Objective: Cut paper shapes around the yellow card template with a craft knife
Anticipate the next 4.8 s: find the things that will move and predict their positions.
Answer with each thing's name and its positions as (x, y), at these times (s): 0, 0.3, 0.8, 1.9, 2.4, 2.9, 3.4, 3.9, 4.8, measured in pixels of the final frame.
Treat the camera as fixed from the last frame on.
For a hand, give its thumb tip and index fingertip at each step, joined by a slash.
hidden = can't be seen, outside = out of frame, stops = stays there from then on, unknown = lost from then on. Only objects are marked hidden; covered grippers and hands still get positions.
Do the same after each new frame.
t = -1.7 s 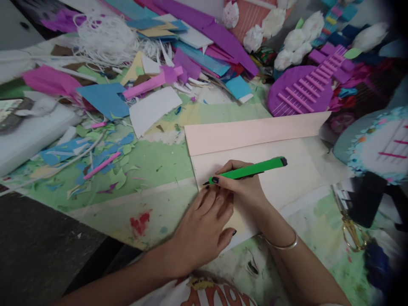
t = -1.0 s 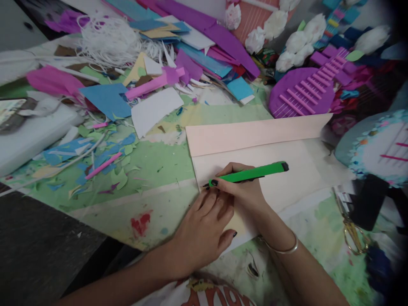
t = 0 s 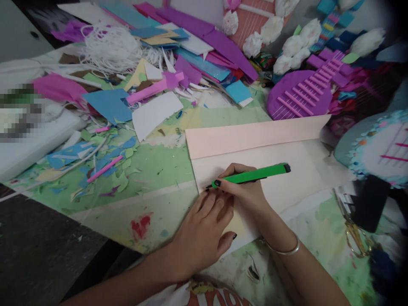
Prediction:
green craft knife: (251, 176) (252, 174) (255, 173) (260, 173) (264, 172) (263, 174) (263, 174) (265, 174) (267, 172)
right hand: (216, 181)/(224, 182) (218, 180)/(225, 183) (221, 179)/(228, 182) (227, 176)/(235, 181) (230, 175)/(240, 181) (231, 176)/(238, 180) (228, 178)/(235, 180) (230, 176)/(238, 180) (234, 176)/(241, 179)

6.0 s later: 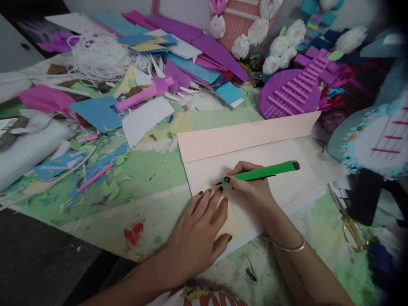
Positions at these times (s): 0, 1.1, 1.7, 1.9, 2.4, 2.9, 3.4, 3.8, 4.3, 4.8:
green craft knife: (259, 173) (261, 172) (264, 170) (265, 170) stops
right hand: (227, 178)/(234, 181) (229, 176)/(237, 180) (233, 176)/(240, 179) stops

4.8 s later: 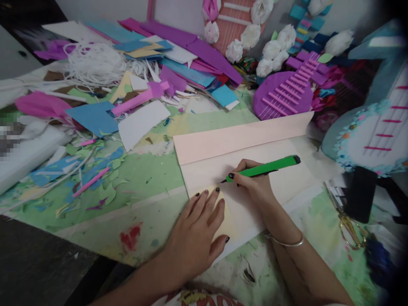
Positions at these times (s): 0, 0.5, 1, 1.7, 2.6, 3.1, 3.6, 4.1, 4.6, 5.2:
green craft knife: (262, 168) (262, 170) (235, 179) (233, 180) (240, 177) (245, 176) (251, 173) (256, 172) (269, 164) (275, 166)
yellow card template: (221, 229) (221, 229) (221, 229) (221, 229) (221, 229) (221, 229) (221, 229) (221, 229) (174, 229) (173, 224)
left hand: (227, 234)/(225, 203) (227, 235)/(224, 203) (228, 236)/(224, 203) (227, 236)/(224, 204) (227, 236)/(224, 202) (227, 235)/(224, 202) (227, 235)/(224, 203) (227, 234)/(224, 203) (173, 232)/(180, 210) (225, 244)/(230, 232)
right hand: (231, 174)/(238, 179) (228, 176)/(235, 180) (202, 190)/(210, 186) (200, 191)/(210, 187) (207, 184)/(216, 185) (213, 182)/(221, 184) (219, 179)/(226, 182) (226, 176)/(234, 181) (259, 157)/(260, 165) (266, 156)/(264, 164)

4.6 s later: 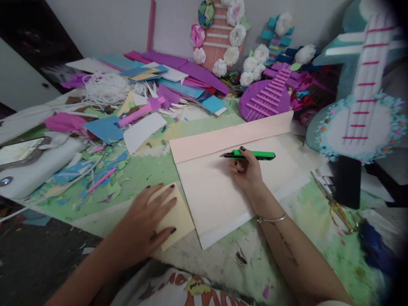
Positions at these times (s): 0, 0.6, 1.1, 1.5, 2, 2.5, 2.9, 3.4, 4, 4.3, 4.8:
green craft knife: (249, 155) (255, 156) (259, 155) (260, 155) (260, 155) (259, 155) (259, 155) (259, 155) (269, 153) (281, 149) (299, 145)
yellow card template: (171, 218) (169, 209) stops
left hand: (170, 220)/(176, 200) (216, 228)/(221, 218) (217, 231)/(222, 229) (220, 231)/(224, 228) (215, 233)/(220, 230) (211, 234)/(224, 226) (212, 234)/(225, 226) (214, 229)/(222, 224) (221, 215)/(230, 209) (220, 210)/(230, 209) (218, 194)/(231, 195)
right hand: (240, 149)/(243, 157) (245, 148)/(245, 155) (250, 146)/(250, 156) (250, 147)/(250, 156) (249, 147)/(250, 157) (248, 147)/(247, 155) (248, 148)/(248, 156) (248, 148)/(247, 156) (261, 143)/(258, 153) (276, 134)/(273, 149) (302, 125)/(293, 146)

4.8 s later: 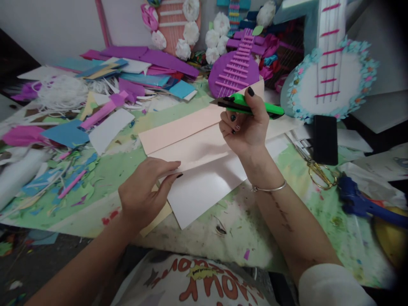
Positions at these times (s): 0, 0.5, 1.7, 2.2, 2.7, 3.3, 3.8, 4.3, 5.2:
green craft knife: (249, 106) (254, 104) (186, 194) (187, 195) (186, 200) (183, 204) (183, 205) (331, 128) (223, 216)
pale pink folded paper sheet: (210, 141) (211, 139) (217, 130) (218, 130) (217, 130) (218, 130) (214, 129) (203, 146) (204, 145)
left hand: (176, 171)/(183, 169) (170, 155)/(166, 147) (183, 145)/(182, 138) (186, 148)/(188, 141) (178, 143)/(176, 135) (179, 141)/(181, 136) (169, 144)/(168, 136) (183, 194)/(192, 196) (189, 209)/(201, 199)
right hand: (244, 82)/(244, 109) (246, 83)/(246, 111) (199, 240)/(194, 221) (200, 238)/(194, 221) (199, 242)/(194, 224) (194, 245)/(192, 225) (195, 249)/(191, 227) (271, 152)/(234, 145) (214, 209)/(206, 201)

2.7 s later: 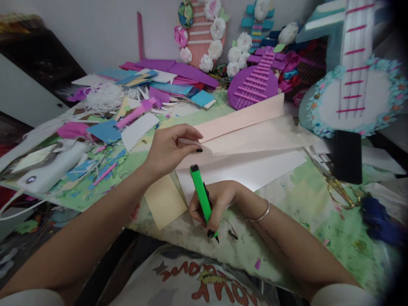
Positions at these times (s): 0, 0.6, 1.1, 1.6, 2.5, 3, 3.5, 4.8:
green craft knife: (203, 200) (200, 204) (200, 205) (356, 144) (236, 221) (233, 214) (233, 212) (231, 206)
pale pink folded paper sheet: (235, 138) (236, 137) (234, 137) (221, 152) (221, 150) (221, 148) (221, 148) (224, 150)
left hand: (201, 147)/(201, 139) (202, 145)/(205, 141) (194, 147)/(194, 140) (201, 194)/(209, 197) (204, 210)/(215, 201) (210, 222)/(210, 190) (204, 228)/(211, 190) (204, 218)/(210, 184)
right hand: (215, 240)/(210, 223) (210, 243)/(207, 225) (210, 247)/(206, 226) (298, 161)/(255, 153) (227, 213)/(220, 204) (227, 208)/(220, 200) (225, 208)/(221, 198) (226, 202)/(217, 191)

